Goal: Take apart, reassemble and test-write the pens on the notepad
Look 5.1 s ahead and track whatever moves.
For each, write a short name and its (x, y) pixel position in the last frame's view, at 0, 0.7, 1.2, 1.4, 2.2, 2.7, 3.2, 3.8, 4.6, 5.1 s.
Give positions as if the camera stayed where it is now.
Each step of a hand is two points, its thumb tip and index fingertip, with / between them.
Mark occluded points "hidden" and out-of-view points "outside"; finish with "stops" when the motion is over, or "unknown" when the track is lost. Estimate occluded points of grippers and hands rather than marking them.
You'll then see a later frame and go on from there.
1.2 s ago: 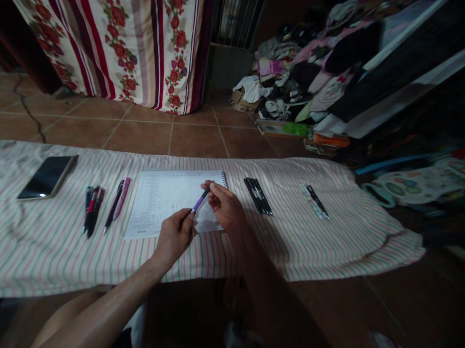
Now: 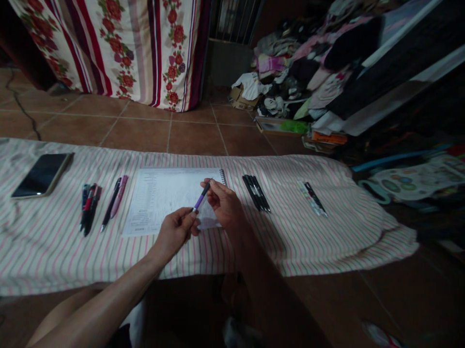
purple pen with black grip: (198, 204) (197, 205) (193, 198) (195, 199) (208, 193) (193, 185) (189, 188) (184, 192) stops
left hand: (200, 213)/(200, 216) (199, 215)/(198, 217) (197, 206)/(195, 214) (196, 206)/(197, 215) (196, 240)/(197, 217) (186, 218)/(183, 200) (186, 227)/(184, 210) (180, 230)/(180, 214) stops
right hand: (210, 181)/(207, 181) (209, 181)/(205, 182) (204, 194)/(200, 178) (199, 197)/(190, 189) (194, 187)/(192, 187) (181, 181)/(179, 181) (173, 188)/(174, 189) (169, 192)/(169, 195) stops

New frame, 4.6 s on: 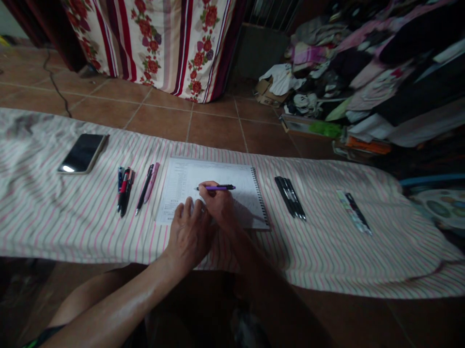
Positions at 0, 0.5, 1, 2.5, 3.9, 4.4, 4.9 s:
purple pen with black grip: (216, 189) (219, 188) (219, 188) (216, 190) (231, 187) (238, 197) (236, 203)
left hand: (210, 224)/(210, 210) (210, 224)/(210, 211) (210, 225)/(211, 210) (205, 227)/(211, 213) (213, 230)/(215, 216) (229, 220)/(232, 223) (231, 206)/(233, 217)
right hand: (201, 186)/(199, 188) (204, 185)/(201, 187) (204, 187)/(202, 189) (201, 191)/(200, 194) (215, 184)/(214, 184) (230, 193)/(228, 181) (234, 204)/(229, 186)

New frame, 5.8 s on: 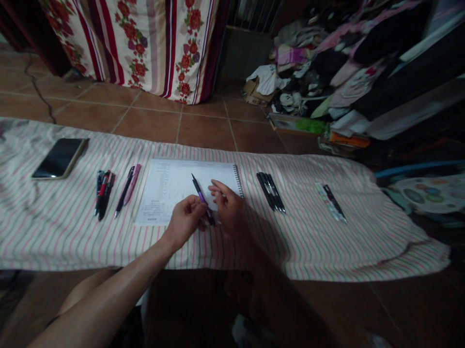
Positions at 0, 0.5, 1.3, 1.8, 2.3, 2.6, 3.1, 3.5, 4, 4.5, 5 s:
purple pen with black grip: (203, 199) (211, 207) (215, 208) (215, 209) (213, 205) (208, 200) (190, 186) (189, 184) (190, 185) (194, 187) (202, 193)
left hand: (210, 203)/(204, 208) (214, 213)/(212, 216) (215, 216)/(214, 219) (215, 217)/(214, 219) (214, 212)/(211, 216) (214, 205)/(209, 210) (201, 189)/(194, 194) (199, 187)/(191, 190) (199, 186)/(193, 191) (201, 188)/(193, 194) (206, 191)/(201, 199)
right hand: (217, 192)/(210, 180) (219, 185)/(209, 184) (222, 185)/(214, 187) (220, 185)/(214, 188) (219, 185)/(210, 188) (213, 190)/(208, 189) (209, 195)/(204, 194) (200, 204)/(199, 200) (198, 205)/(197, 204) (200, 203)/(199, 194) (201, 198)/(199, 188)

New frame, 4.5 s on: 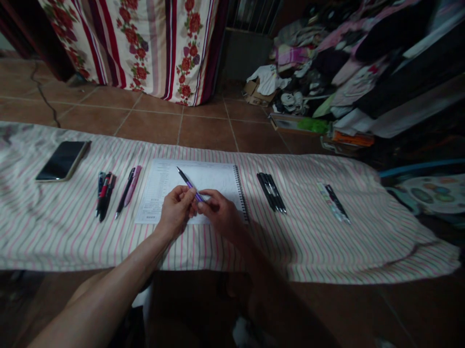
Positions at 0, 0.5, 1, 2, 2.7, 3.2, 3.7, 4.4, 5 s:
purple pen with black grip: (193, 189) (201, 194) (224, 189) (233, 216) (226, 214) (225, 213) (230, 211) (225, 212) (223, 214)
left hand: (200, 189)/(192, 195) (205, 192)/(200, 200) (209, 231)/(217, 227) (207, 257)/(211, 236) (208, 254)/(208, 231) stops
right hand: (200, 204)/(198, 195) (200, 199)/(198, 190) (227, 187)/(220, 184) (215, 212)/(219, 210) (211, 212)/(211, 216) (210, 211)/(210, 214) (213, 209)/(214, 213) (210, 211)/(210, 215) (208, 212)/(208, 215)

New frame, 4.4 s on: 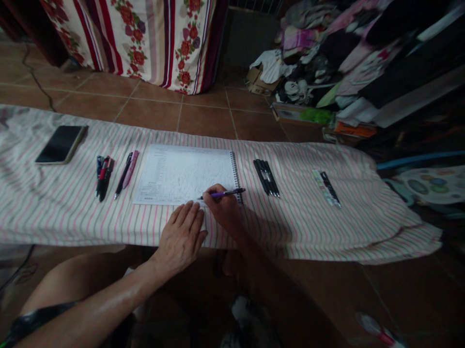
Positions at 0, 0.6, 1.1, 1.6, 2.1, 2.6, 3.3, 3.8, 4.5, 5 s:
purple pen with black grip: (221, 194) (219, 196) (223, 193) (224, 192) (224, 193) (224, 192) (227, 191) (232, 185) (273, 171) (287, 173)
left hand: (204, 230)/(204, 212) (204, 231)/(204, 212) (204, 230)/(204, 212) (204, 230)/(204, 212) (205, 230)/(204, 212) (205, 231)/(204, 212) (205, 231)/(205, 212) (207, 225)/(206, 213) (206, 217)/(207, 211) (206, 211)/(205, 212)
right hand: (206, 193)/(206, 197) (204, 194)/(204, 197) (208, 191)/(208, 195) (211, 191)/(211, 195) (210, 190)/(209, 194) (209, 191)/(209, 195) (211, 188)/(211, 192) (216, 183)/(217, 182) (262, 169)/(256, 172) unknown

